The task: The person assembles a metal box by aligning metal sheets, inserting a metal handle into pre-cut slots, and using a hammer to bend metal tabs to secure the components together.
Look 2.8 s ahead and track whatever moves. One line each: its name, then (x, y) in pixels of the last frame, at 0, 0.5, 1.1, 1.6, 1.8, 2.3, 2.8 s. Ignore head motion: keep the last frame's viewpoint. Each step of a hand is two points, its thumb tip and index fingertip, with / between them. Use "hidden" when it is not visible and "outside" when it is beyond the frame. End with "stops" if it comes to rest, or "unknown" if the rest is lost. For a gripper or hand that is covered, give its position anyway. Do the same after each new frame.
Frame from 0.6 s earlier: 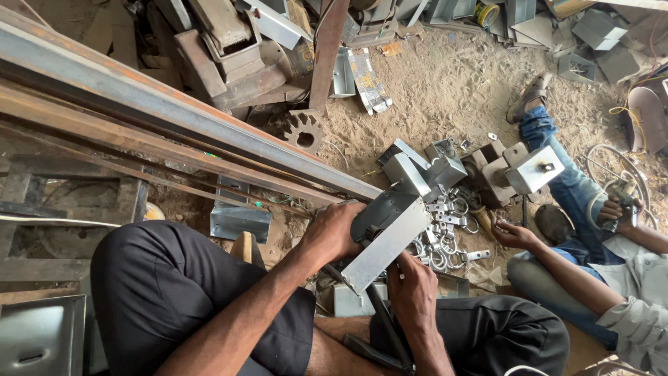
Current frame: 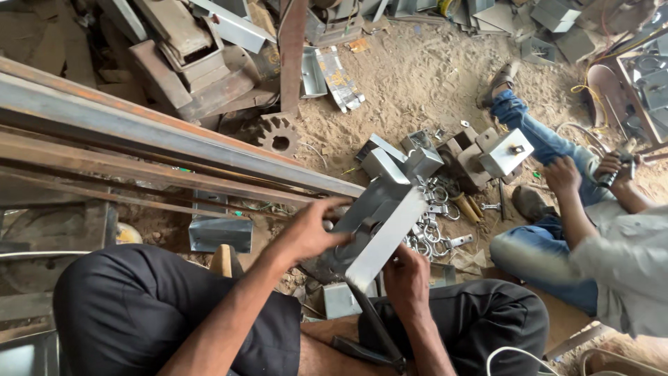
folded sheet-metal box: (382, 230) (417, 222) (403, 207) (385, 218) (383, 241) stops
dark octagonal metal plate with rod handle: (336, 249) (341, 241) (342, 236) (336, 240) (332, 244) (335, 241) (327, 249)
left hand: (352, 239)/(350, 201) (338, 219)/(333, 198) (343, 222)/(336, 199) (333, 223)/(328, 200) (328, 224)/(321, 204) (297, 241)/(297, 229) (193, 375)/(189, 356)
right hand: (387, 252)/(381, 245) (411, 230)/(402, 230) (413, 218)/(398, 218) (396, 199)/(379, 205) (373, 195)/(366, 195) (341, 235)/(347, 199) (330, 248)/(342, 211)

